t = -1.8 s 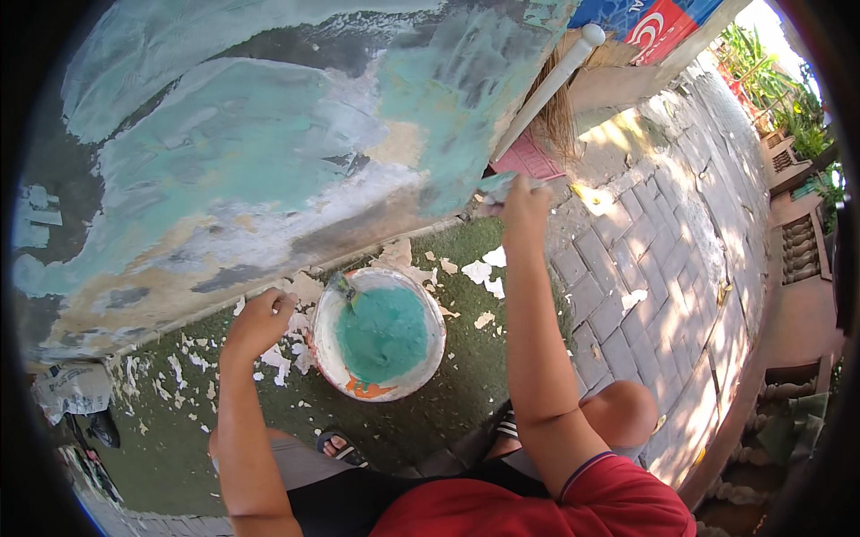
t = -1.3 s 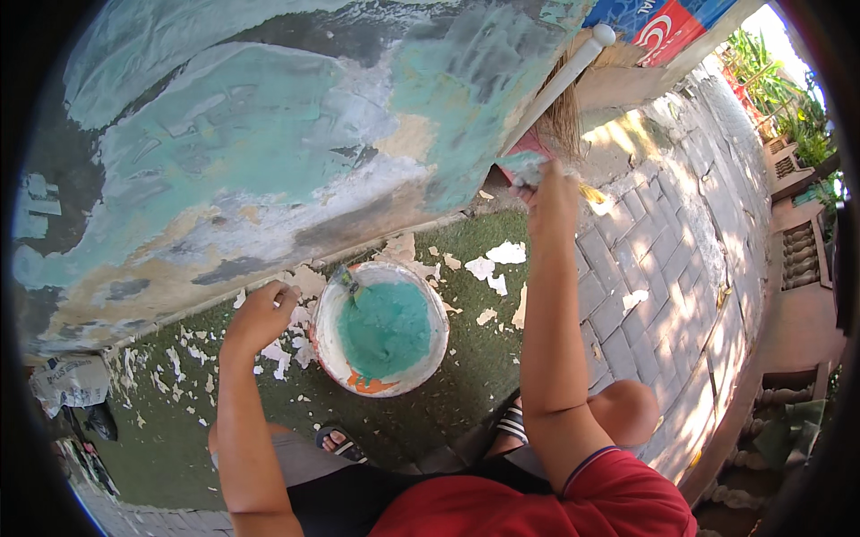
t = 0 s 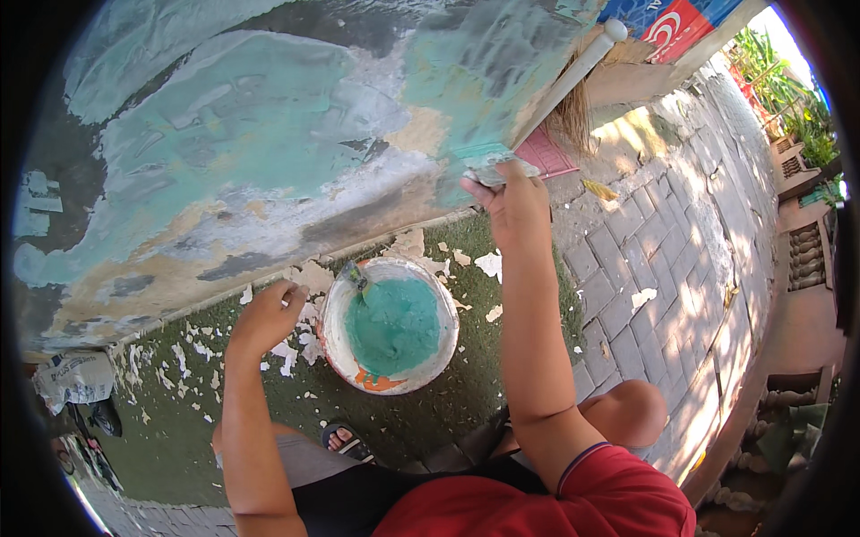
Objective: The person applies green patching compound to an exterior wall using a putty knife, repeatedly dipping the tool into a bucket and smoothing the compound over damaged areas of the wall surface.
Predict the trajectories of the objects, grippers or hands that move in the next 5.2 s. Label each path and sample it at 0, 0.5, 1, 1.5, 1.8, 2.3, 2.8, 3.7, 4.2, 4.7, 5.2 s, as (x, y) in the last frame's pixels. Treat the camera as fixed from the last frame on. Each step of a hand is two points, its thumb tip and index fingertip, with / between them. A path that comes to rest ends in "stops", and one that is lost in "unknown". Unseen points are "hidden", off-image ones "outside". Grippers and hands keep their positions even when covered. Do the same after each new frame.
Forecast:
wide putty knife: (489, 162) (455, 174) (468, 217) (509, 186) (461, 213) (506, 207) (487, 193) (521, 128) (501, 141) (482, 161) (406, 308)
left hand: (305, 291)/(297, 295) (305, 291)/(297, 295) (306, 291)/(298, 295) (305, 291)/(297, 295) (306, 291)/(299, 295) (305, 290)/(297, 294) (308, 290)/(299, 294) (310, 293)/(302, 297) (310, 294)/(302, 296) (316, 293)/(306, 297) (322, 311)/(318, 314)
right hand: (501, 159)/(488, 155) (465, 162)/(455, 159) (481, 205)/(473, 205) (526, 179)/(512, 178) (468, 199)/(461, 197) (513, 208)/(511, 206) (497, 196)/(496, 192) (547, 137)/(544, 132) (525, 150)/(524, 142) (506, 162)/(512, 158) (425, 311)/(427, 301)

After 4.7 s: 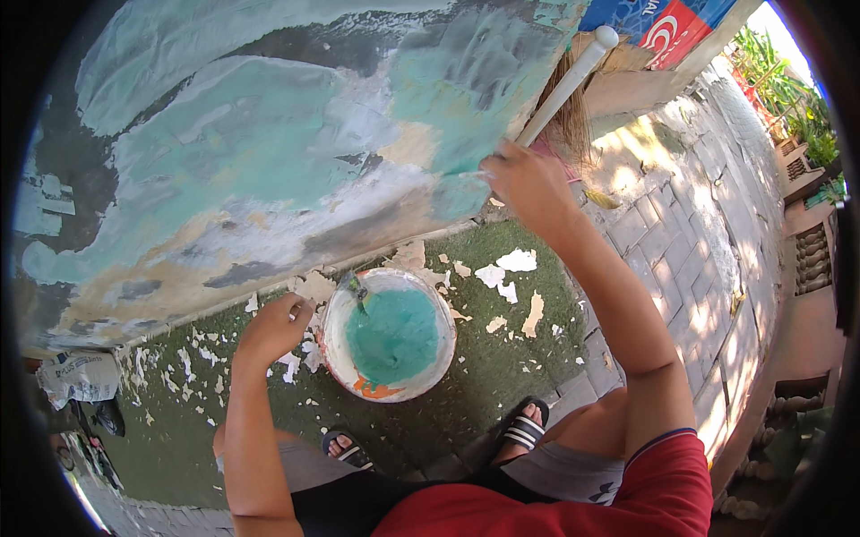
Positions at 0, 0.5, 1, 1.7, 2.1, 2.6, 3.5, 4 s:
wide putty knife: (468, 175) (397, 319) (367, 331) (364, 355) (362, 343) (357, 360) (347, 355) (380, 290)
white bucket of green compound: (388, 334) (388, 334) (387, 335) (369, 348) (366, 350) (365, 349) (342, 358) (340, 359)
left hand: (311, 305)/(302, 309) (319, 323)/(315, 326) (324, 328)/(328, 334) (308, 342)/(309, 348) (306, 344)/(307, 350) (304, 344)/(305, 350) (281, 349)/(281, 347) (257, 306)/(247, 303)
right hand: (492, 175)/(498, 171) (416, 322)/(418, 312) (378, 337)/(380, 333) (375, 358)/(375, 354) (377, 344)/(375, 342) (371, 360)/(370, 357) (356, 351)/(372, 340) (397, 283)/(389, 279)

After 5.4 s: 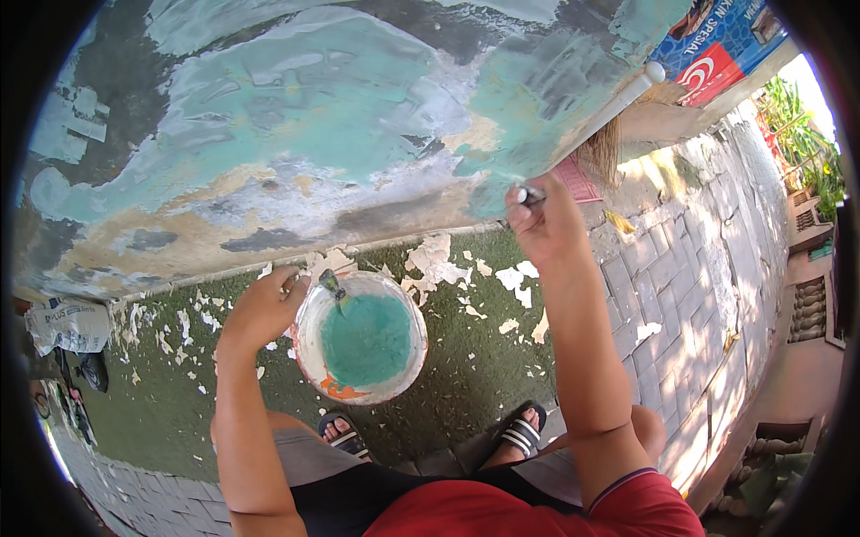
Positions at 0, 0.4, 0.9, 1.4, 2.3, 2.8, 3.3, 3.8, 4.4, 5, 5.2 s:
wide putty knife: (519, 192) (517, 164) (512, 178) (477, 130) (517, 202) (473, 191) (468, 140) (488, 85) (483, 110) (506, 83) (560, 94)
left hand: (307, 281)/(294, 272) (305, 283)/(294, 273) (310, 282)/(296, 273) (320, 285)/(307, 275) (397, 318)/(397, 297) (488, 241)/(497, 245) (474, 220)/(488, 226) (420, 304)/(433, 303) (395, 323)/(406, 321) (405, 329)/(416, 321) (407, 334)/(416, 326)
right hand: (526, 175)/(524, 177) (521, 152)/(518, 157) (514, 166)/(509, 168) (497, 150)/(510, 139) (534, 219)/(529, 192) (517, 227)/(513, 183) (502, 144)/(500, 144) (525, 91)/(554, 109) (508, 121)/(527, 119) (527, 90)/(543, 94) (576, 103)/(580, 107)

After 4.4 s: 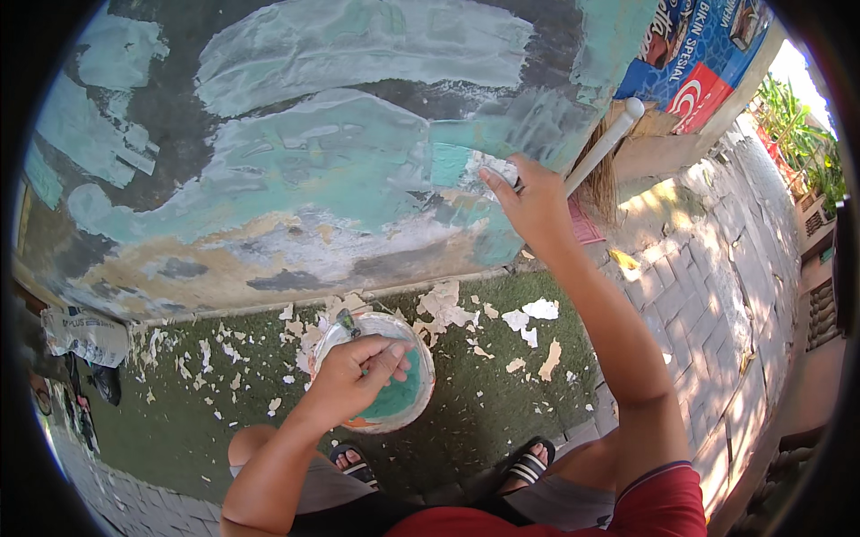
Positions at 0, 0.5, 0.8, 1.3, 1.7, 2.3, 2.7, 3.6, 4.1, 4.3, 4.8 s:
wide putty knife: (470, 168) (486, 144) (532, 148) (556, 150) (559, 136) (501, 204) (464, 196) (500, 197) (522, 144) (456, 219) (559, 147)
left hand: (397, 352)/(408, 351) (407, 359)/(418, 353) (408, 362)/(417, 357) (401, 366)/(412, 357) stops
right hand: (491, 177)/(509, 173) (503, 148)/(520, 149) (545, 154)/(552, 157) (569, 153)/(573, 155) (568, 146)/(575, 153) (513, 210)/(524, 204) (485, 196)/(503, 194) (503, 206)/(527, 208) (535, 157)/(559, 155) (470, 218)/(488, 206) (566, 159)/(591, 153)

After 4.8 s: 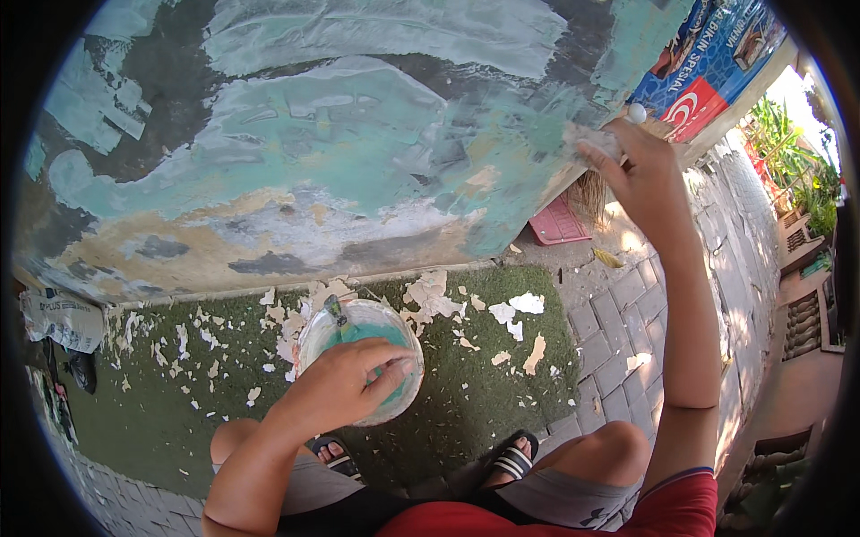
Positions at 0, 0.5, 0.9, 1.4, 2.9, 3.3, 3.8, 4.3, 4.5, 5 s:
wide putty knife: (578, 141) (472, 164) (510, 164) (449, 190) (542, 235) (539, 333) (727, 397) hidden hidden hidden
white bucket of green compound: (360, 361) (360, 361) (360, 361) (360, 361) (363, 365) (363, 384) (334, 424) (262, 377) (232, 372) (194, 362)
left hand: (410, 369)/(414, 355) (417, 371)/(420, 359) (416, 370)/(417, 358) (417, 368)/(418, 356) (312, 343)/(304, 339) (307, 373)/(301, 366) (214, 394)/(218, 378) (109, 291)/(130, 275) (91, 273)/(113, 260) (78, 250)/(106, 243)
right hand: (584, 154)/(607, 151) (484, 167)/(510, 168) (527, 166)/(551, 177) (470, 201)/(487, 189) (557, 241)/(562, 239) (561, 342)/(567, 341) (719, 480)/(747, 413) unknown

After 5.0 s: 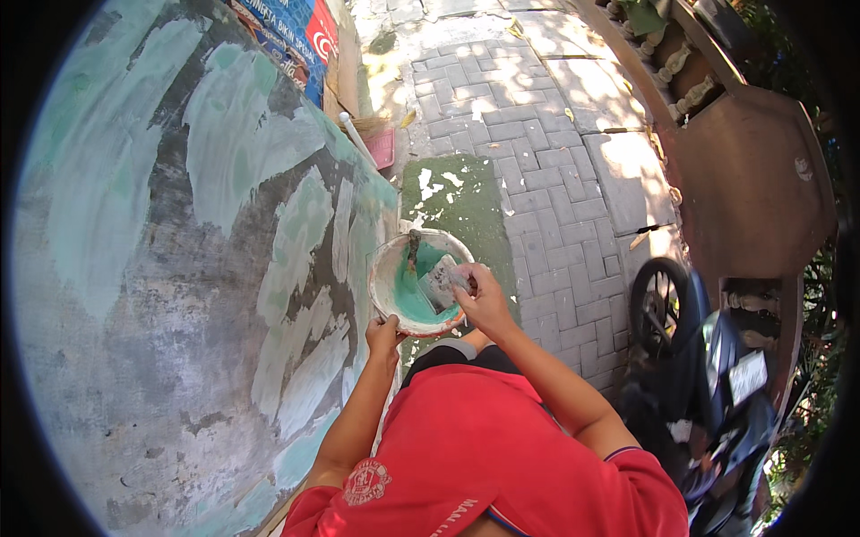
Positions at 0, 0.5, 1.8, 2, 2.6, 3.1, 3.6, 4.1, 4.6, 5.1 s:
wide putty knife: (443, 283) (434, 307) (423, 211) (405, 210) (377, 232) (372, 230) (383, 211) (390, 213) (384, 223) (369, 229)
white bucket of green compound: (422, 282) (428, 299) (438, 269) (437, 273) (430, 279) stops
left hand: (395, 316)/(392, 316) (398, 327)/(394, 325) (426, 314)/(423, 315) (428, 313)/(424, 313) (423, 315)/(420, 316) (426, 318)/(423, 318) (425, 318)/(424, 319) (401, 343)/(401, 341) stops
right hand: (456, 287)/(456, 270) (447, 312)/(449, 302) (426, 213)/(428, 211) (407, 213)/(407, 209) (382, 238)/(380, 224) (377, 237)/(374, 223) (382, 219)/(383, 208) (386, 221)/(386, 209) (382, 229)/(381, 213) (371, 237)/(369, 220)

